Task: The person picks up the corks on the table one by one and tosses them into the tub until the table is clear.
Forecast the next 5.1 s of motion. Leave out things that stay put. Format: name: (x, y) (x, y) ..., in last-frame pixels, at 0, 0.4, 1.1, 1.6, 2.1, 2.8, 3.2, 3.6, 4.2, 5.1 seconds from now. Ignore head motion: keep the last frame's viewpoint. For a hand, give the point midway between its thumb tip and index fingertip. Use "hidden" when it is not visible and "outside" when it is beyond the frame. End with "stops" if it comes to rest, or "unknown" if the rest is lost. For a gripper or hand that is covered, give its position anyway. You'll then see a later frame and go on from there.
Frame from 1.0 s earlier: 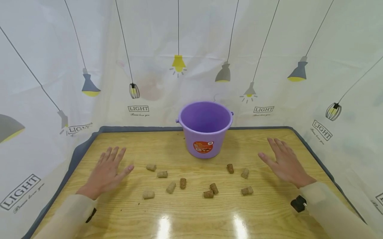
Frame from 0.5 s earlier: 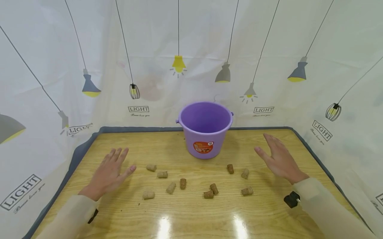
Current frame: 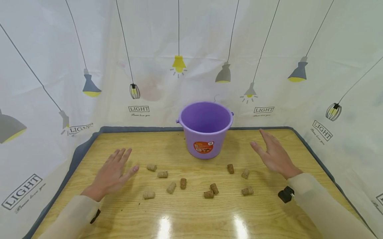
right hand: (253, 134) (251, 131) (246, 126) unknown

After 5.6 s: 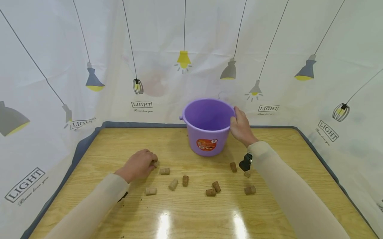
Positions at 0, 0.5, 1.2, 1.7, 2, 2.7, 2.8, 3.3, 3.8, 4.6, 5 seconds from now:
light tan cork: (155, 163) (155, 163) (160, 157) (167, 150) (170, 145) (183, 134) (184, 133) (190, 125) (197, 120) (202, 119) hidden
left hand: (158, 163) (159, 163) (164, 159) (171, 151) (174, 146) (186, 135) (187, 134) (193, 128) (199, 123) (204, 122) (205, 118)

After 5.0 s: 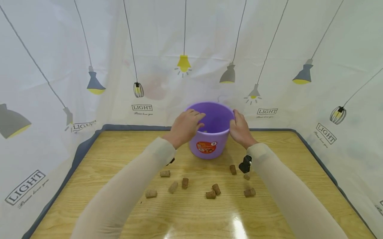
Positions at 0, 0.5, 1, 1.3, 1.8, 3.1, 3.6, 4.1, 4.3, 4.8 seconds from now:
left hand: (205, 121) (202, 119) (195, 121) (191, 122) (185, 125) (175, 136) (172, 143) (170, 152) (170, 156) (169, 164)

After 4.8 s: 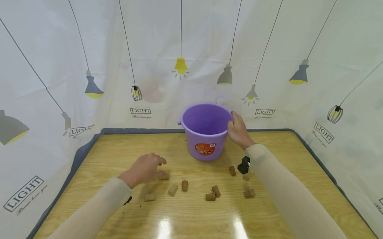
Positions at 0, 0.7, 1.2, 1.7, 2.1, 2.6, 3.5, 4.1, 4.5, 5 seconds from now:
light tan cork: (165, 177) (165, 177) (165, 177) (165, 176) (166, 173) (169, 166) (178, 155) (185, 143) (190, 138) (195, 132)
left hand: (168, 167) (166, 174) (166, 176) (165, 175) (167, 173) (171, 167) (179, 158) (188, 146) (192, 140) (196, 134)

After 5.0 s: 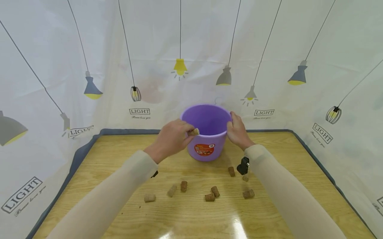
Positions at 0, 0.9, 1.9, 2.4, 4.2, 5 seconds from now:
light tan cork: (194, 132) (200, 126) hidden hidden hidden hidden
left hand: (195, 134) (200, 129) (201, 125) (195, 126) (173, 147) (163, 161)

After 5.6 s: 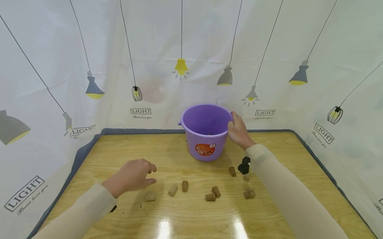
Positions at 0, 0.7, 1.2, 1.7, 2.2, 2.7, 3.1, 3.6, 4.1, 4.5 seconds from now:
light tan cork: (150, 197) (150, 197) (150, 197) (151, 197) (153, 192) (158, 185) (162, 180) (167, 171) (173, 160) (178, 154)
left hand: (157, 175) (154, 190) (154, 195) (152, 193) (153, 188) (159, 185) (163, 181) (169, 173) (174, 163) (179, 157)

